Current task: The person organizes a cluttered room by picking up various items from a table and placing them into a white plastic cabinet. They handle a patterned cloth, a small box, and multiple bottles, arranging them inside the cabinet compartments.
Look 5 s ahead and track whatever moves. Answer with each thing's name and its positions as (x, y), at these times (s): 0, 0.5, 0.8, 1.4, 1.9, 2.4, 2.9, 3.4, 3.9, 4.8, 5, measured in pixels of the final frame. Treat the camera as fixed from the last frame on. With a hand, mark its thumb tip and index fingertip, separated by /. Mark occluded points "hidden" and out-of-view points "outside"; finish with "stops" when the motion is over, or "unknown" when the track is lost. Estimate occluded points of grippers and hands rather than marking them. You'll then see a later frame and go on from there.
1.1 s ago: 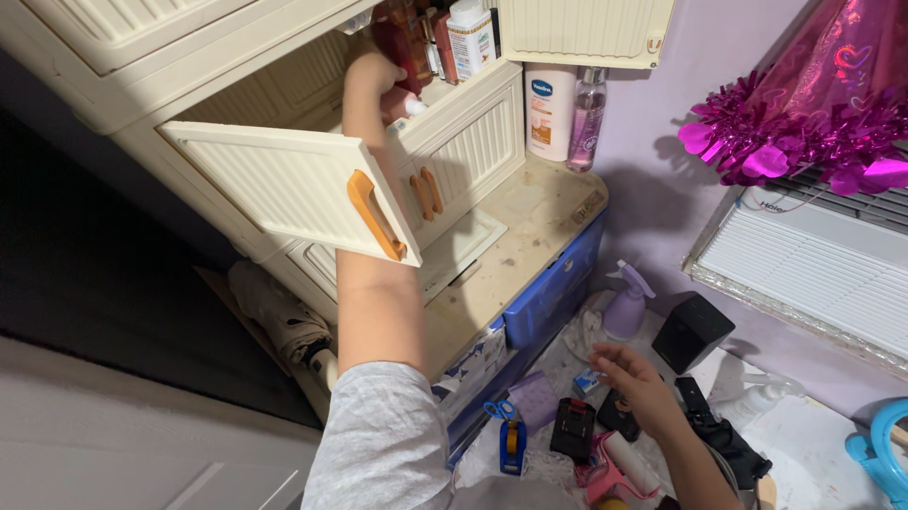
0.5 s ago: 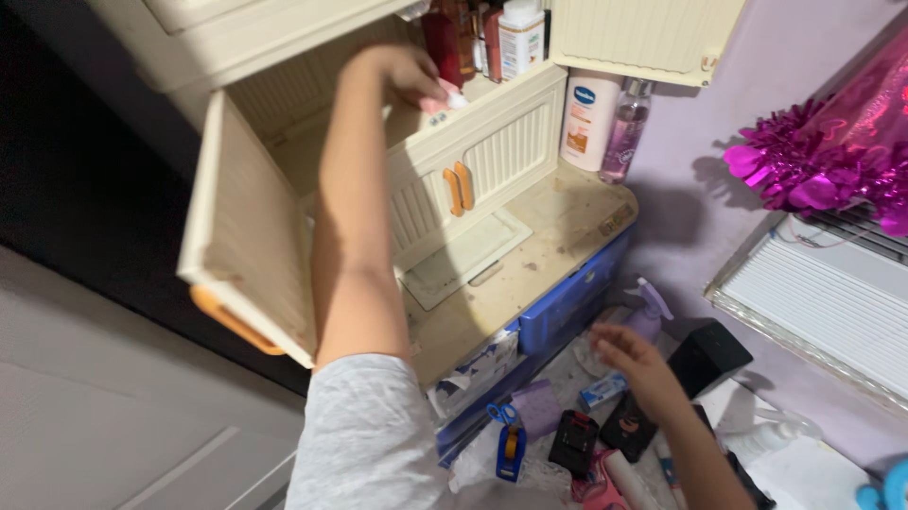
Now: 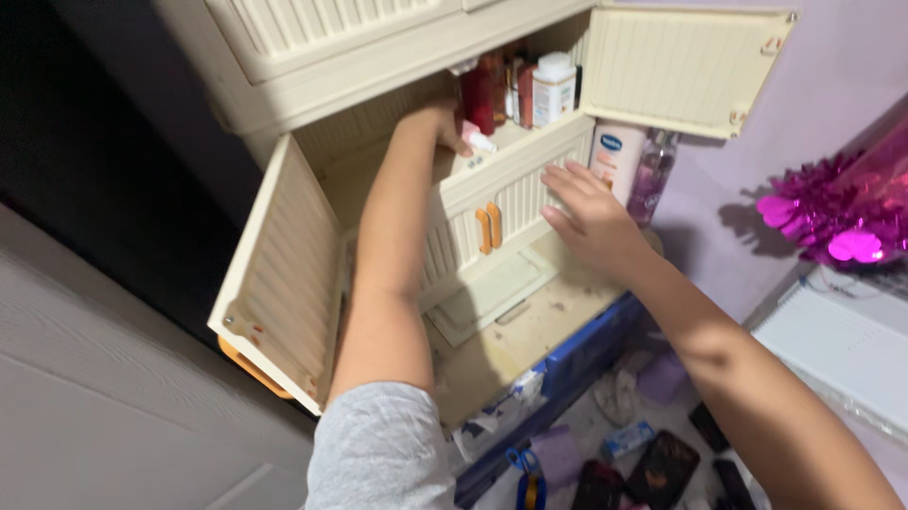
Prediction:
cream cabinet door with orange handle: (281, 269) (292, 273) (303, 260) stops
small pink bottle with white cap: (474, 137) (435, 115) (442, 111) hidden hidden hidden hidden hidden hidden hidden hidden
dark red bottle: (480, 96) (480, 96) (480, 96) (491, 102) (466, 104) (444, 105) (460, 100) (467, 100) (464, 94) stops
amber bottle: (498, 88) (498, 88) (498, 88) (498, 88) (498, 88) (493, 99) (487, 111) (488, 118) (486, 107) (482, 85) (484, 83)
left hand: (467, 160)/(459, 122) (441, 76)/(425, 55) (448, 81)/(428, 67) (498, 110)/(468, 93) (454, 90)/(436, 78) (420, 69)/(409, 66) (438, 81)/(434, 74) (443, 87)/(444, 89) (445, 93)/(447, 96) (450, 111)/(446, 103) (450, 116)/(448, 113)
right hand: (547, 216)/(544, 182) (488, 171)/(492, 139) (485, 172)/(489, 139) (488, 174)/(492, 142) (484, 154)/(489, 134) (445, 96)/(451, 75) (457, 74)/(458, 62) (464, 92)/(463, 58) (461, 118)/(464, 58) (461, 124)/(504, 61) (463, 125)/(510, 59)

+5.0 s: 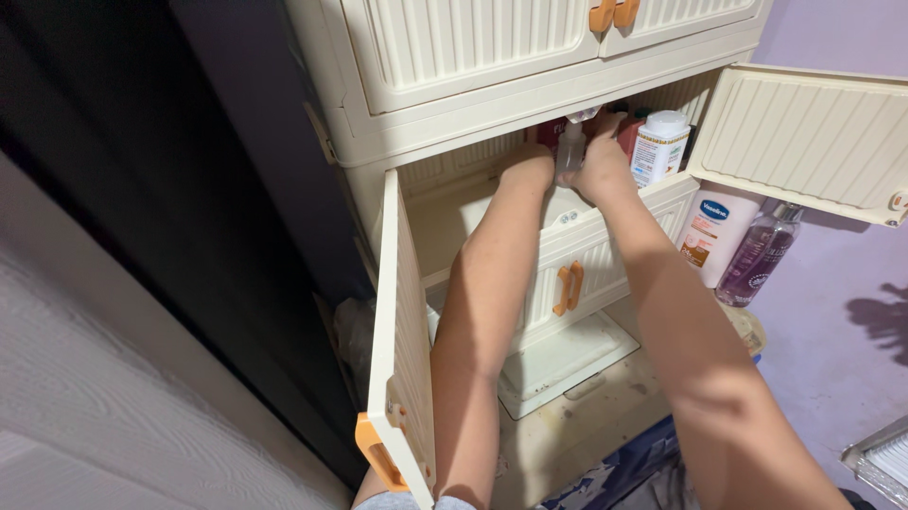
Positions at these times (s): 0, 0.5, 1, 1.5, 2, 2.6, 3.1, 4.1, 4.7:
amber bottle: (590, 133) (608, 144) hidden hidden hidden hidden hidden hidden hidden
left hand: (543, 165)/(539, 160) (579, 157)/(564, 133) (882, 377)/(879, 371) outside outside outside outside outside outside
right hand: (560, 177)/(629, 110) (594, 165)/(632, 145) (824, 419)/(838, 415) outside outside outside outside outside outside

